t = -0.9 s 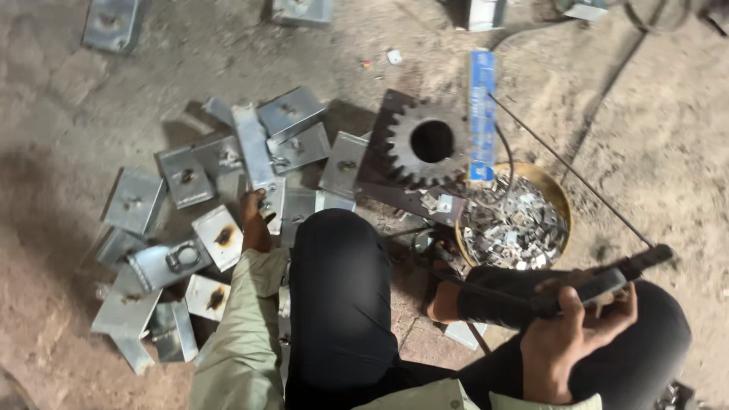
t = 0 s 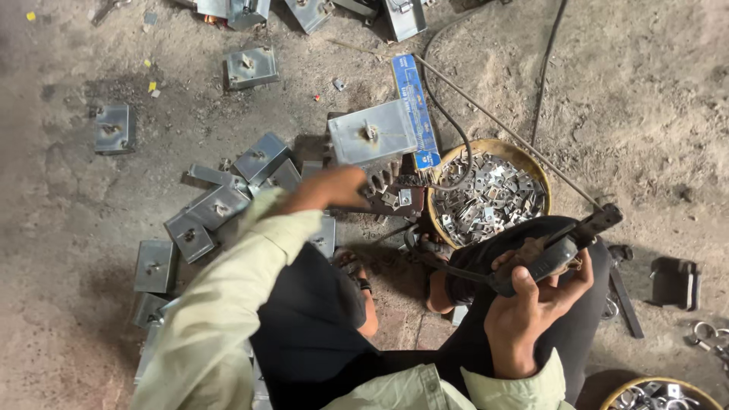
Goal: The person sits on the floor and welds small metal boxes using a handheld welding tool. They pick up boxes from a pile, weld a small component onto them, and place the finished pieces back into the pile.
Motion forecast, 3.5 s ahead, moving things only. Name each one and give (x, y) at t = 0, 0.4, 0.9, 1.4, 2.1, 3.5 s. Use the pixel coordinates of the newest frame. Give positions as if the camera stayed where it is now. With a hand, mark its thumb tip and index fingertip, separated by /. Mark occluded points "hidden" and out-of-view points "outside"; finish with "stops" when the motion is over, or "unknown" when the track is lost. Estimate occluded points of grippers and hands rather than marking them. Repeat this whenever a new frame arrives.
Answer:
black welding electrode holder with rod: (558, 251) (560, 246) (553, 239) (478, 233) (467, 234) (482, 228)
small metal bracket: (390, 199) (390, 198) (390, 196) (364, 194) (318, 184) (315, 165)
left hand: (365, 207)/(359, 191) (384, 210)/(390, 191) (380, 203)/(379, 191) (372, 200)/(368, 186) (321, 182)/(324, 183) (313, 171)/(307, 168)
right hand: (521, 268)/(577, 248) (517, 265)/(580, 240) (510, 259)/(577, 235) (446, 256)/(506, 227) (436, 262)/(491, 229) (449, 249)/(504, 219)

